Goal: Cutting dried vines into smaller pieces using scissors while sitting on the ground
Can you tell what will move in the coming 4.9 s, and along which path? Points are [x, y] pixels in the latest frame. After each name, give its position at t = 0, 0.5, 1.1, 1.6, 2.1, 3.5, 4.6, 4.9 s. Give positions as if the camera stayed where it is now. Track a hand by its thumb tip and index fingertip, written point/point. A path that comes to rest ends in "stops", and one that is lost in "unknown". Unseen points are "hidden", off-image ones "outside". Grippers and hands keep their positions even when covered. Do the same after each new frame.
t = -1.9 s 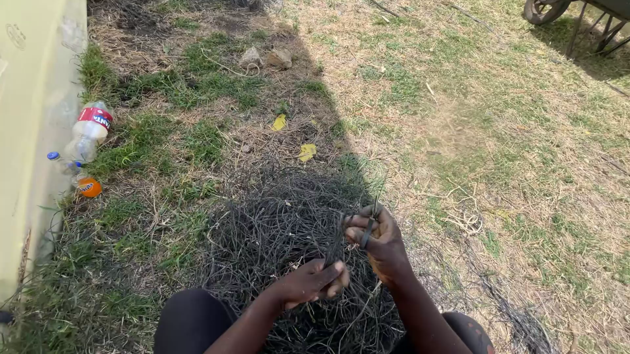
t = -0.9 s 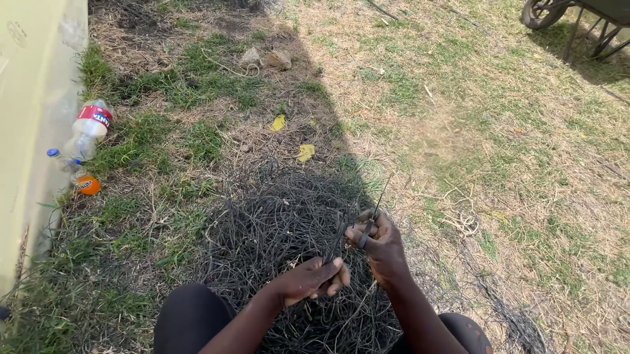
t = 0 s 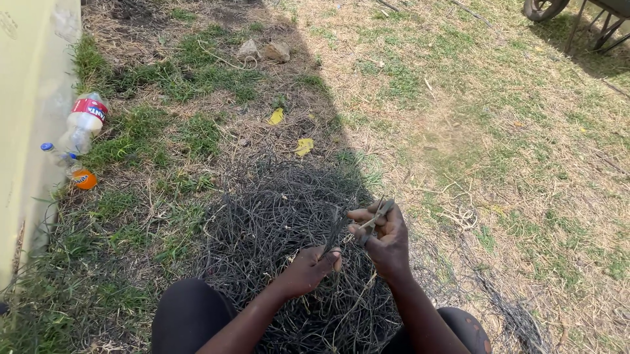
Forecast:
metal scissors: [376, 217] [368, 216] [384, 210] [394, 197] [461, 179] [406, 164] [453, 174] [382, 185]
bundle of dark vine strands: [329, 244] [329, 248] [312, 228] [144, 200] outside outside [64, 86] [238, 168]
left hand: [337, 251]/[334, 273] [339, 252]/[333, 275] [319, 232]/[331, 255] [149, 195]/[172, 209] outside outside [60, 92]/[46, 98] [242, 174]/[243, 176]
right hand: [352, 231]/[370, 210] [349, 231]/[368, 210] [348, 220]/[359, 208] [385, 202]/[364, 201] [430, 171]/[437, 172] [388, 161]/[387, 172] [423, 174]/[422, 184] [355, 190]/[358, 195]

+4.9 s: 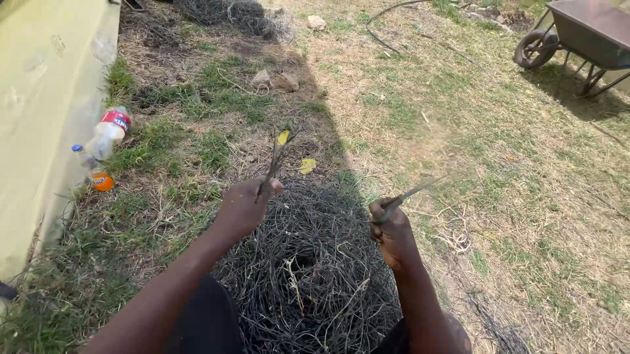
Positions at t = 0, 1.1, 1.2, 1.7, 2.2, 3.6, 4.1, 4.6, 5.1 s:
metal scissors: [400, 199] [323, 250] [322, 247] [316, 239] [334, 225] [321, 241] [337, 240] [342, 227] [374, 214]
bundle of dark vine strands: [270, 175] [281, 197] [286, 199] [295, 201] [308, 208] [300, 211] [289, 204] [294, 206] [273, 192]
left hand: [273, 180]/[272, 183] [291, 202]/[295, 209] [295, 207]/[298, 211] [303, 203]/[324, 213] [316, 213]/[317, 232] [311, 212]/[314, 229] [300, 204]/[306, 221] [303, 206]/[308, 221] [279, 193]/[282, 191]
right hand: [374, 202]/[377, 207] [309, 269]/[322, 277] [311, 266]/[325, 275] [323, 258]/[321, 278] [342, 242]/[329, 255] [309, 259]/[325, 269] [316, 257]/[328, 243] [331, 241]/[346, 229] [356, 228]/[367, 217]

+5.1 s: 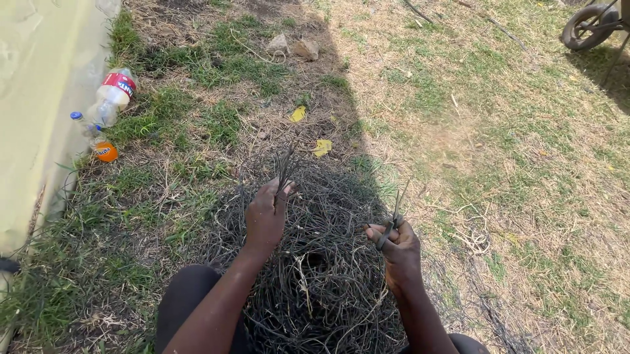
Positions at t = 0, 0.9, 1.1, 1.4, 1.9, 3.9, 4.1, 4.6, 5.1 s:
metal scissors: [393, 220] [378, 228] [370, 233] [363, 233] [357, 216] [467, 196] [440, 194] [347, 221] [377, 217]
bundle of dark vine strands: [281, 187] [340, 237] [340, 237] [329, 232] [186, 180] outside [182, 221] [303, 222] [332, 238]
left hand: [288, 190]/[291, 185] [351, 249]/[345, 253] [348, 249]/[349, 250] [344, 240]/[345, 243] [180, 161]/[191, 168] outside [182, 230]/[179, 240] [309, 221]/[317, 230] [338, 241]/[346, 255]
right hand: [372, 235]/[385, 221] [359, 237]/[360, 232] [356, 237]/[356, 234] [348, 237]/[348, 234] [345, 229]/[342, 225] [469, 178]/[457, 189] [422, 192]/[427, 197] [348, 235]/[360, 224] [361, 219]/[374, 207]

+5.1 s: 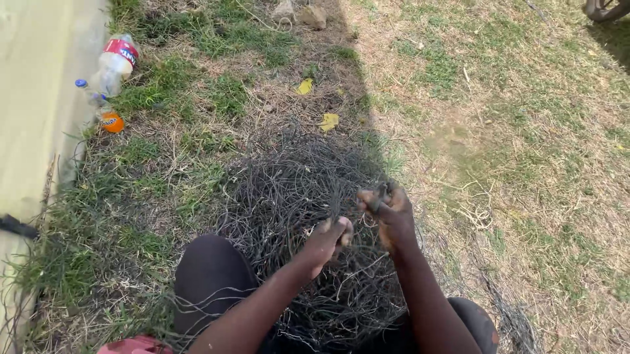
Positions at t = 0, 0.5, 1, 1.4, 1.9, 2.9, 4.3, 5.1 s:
metal scissors: [382, 194] [565, 206] [399, 183] [446, 182] [418, 182] [359, 214] [399, 195] [393, 194]
bundle of dark vine strands: [335, 214] [246, 177] [311, 194] [203, 185] [279, 178] [262, 176] [334, 229] [339, 222]
left hand: [341, 218]/[348, 231] [251, 175]/[264, 179] [317, 198]/[330, 202] [203, 174]/[216, 172] [284, 178]/[299, 187] [269, 178]/[284, 187] [337, 233]/[325, 255] [345, 226]/[351, 238]
right hand: [365, 196]/[379, 184] [537, 192]/[549, 201] [377, 192]/[392, 184] [419, 188]/[433, 177] [391, 199]/[396, 186] [337, 228]/[346, 209] [361, 210]/[373, 195] [360, 210]/[376, 195]

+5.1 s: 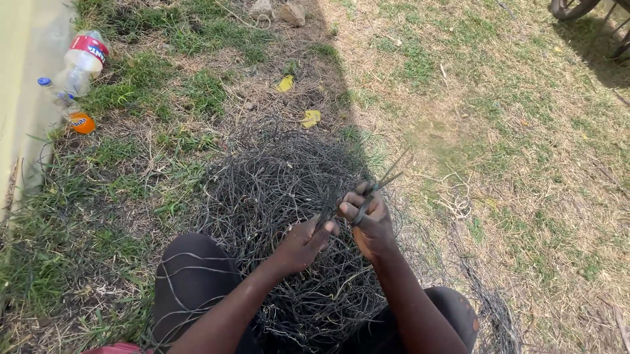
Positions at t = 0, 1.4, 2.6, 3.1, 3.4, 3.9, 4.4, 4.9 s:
metal scissors: [375, 189] [340, 187] [291, 206] [405, 163] [470, 154] [450, 160] [478, 171] [471, 169]
bundle of dark vine strands: [323, 218] [289, 185] outside outside [27, 150] [190, 119] [326, 209] [271, 157]
left hand: [329, 223]/[335, 234] [292, 196]/[300, 198] outside outside unknown
right hand: [343, 206]/[358, 190] [313, 179]/[333, 176] [257, 237]/[256, 198] [370, 187]/[373, 165] [429, 166]/[439, 152] [408, 175]/[418, 154] [448, 171]/[451, 162] [442, 168]/[447, 165]

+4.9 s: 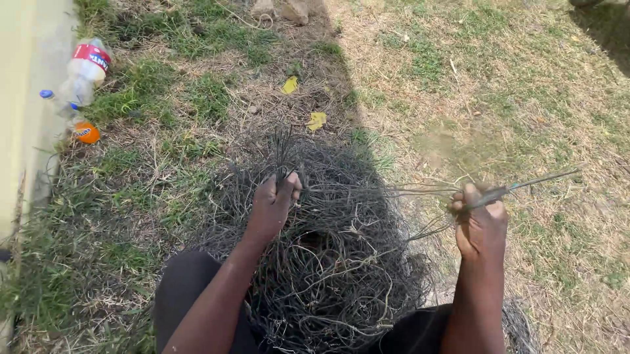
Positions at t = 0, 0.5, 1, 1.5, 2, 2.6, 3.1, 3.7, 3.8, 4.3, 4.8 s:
metal scissors: [504, 191] [369, 209] [444, 190] [539, 204] [368, 204] [464, 199] [374, 199] [381, 196] [367, 200] [375, 221] [317, 221]
bundle of dark vine strands: [281, 175] [314, 194] [305, 192] [226, 162] [310, 188] [194, 149] [298, 182] [245, 162] [291, 182] [272, 171] [290, 178]
left hand: [289, 178]/[301, 188] [321, 194]/[329, 205] [314, 191]/[323, 201] [240, 157]/[249, 157] [305, 188]/[306, 182] [202, 157]/[187, 150] [301, 180]/[310, 188] [246, 171]/[237, 164] [291, 187]/[285, 178] [278, 181]/[276, 167] [287, 195]/[291, 177]
right hand: [469, 189]/[475, 185] [344, 215]/[364, 201] [411, 195]/[427, 190] [516, 194]/[521, 194] [338, 214]/[335, 209] [437, 188]/[449, 188] [352, 205]/[362, 196] [363, 212]/[376, 198] [350, 218]/[363, 202] [343, 249]/[337, 243] [335, 228]/[312, 263]

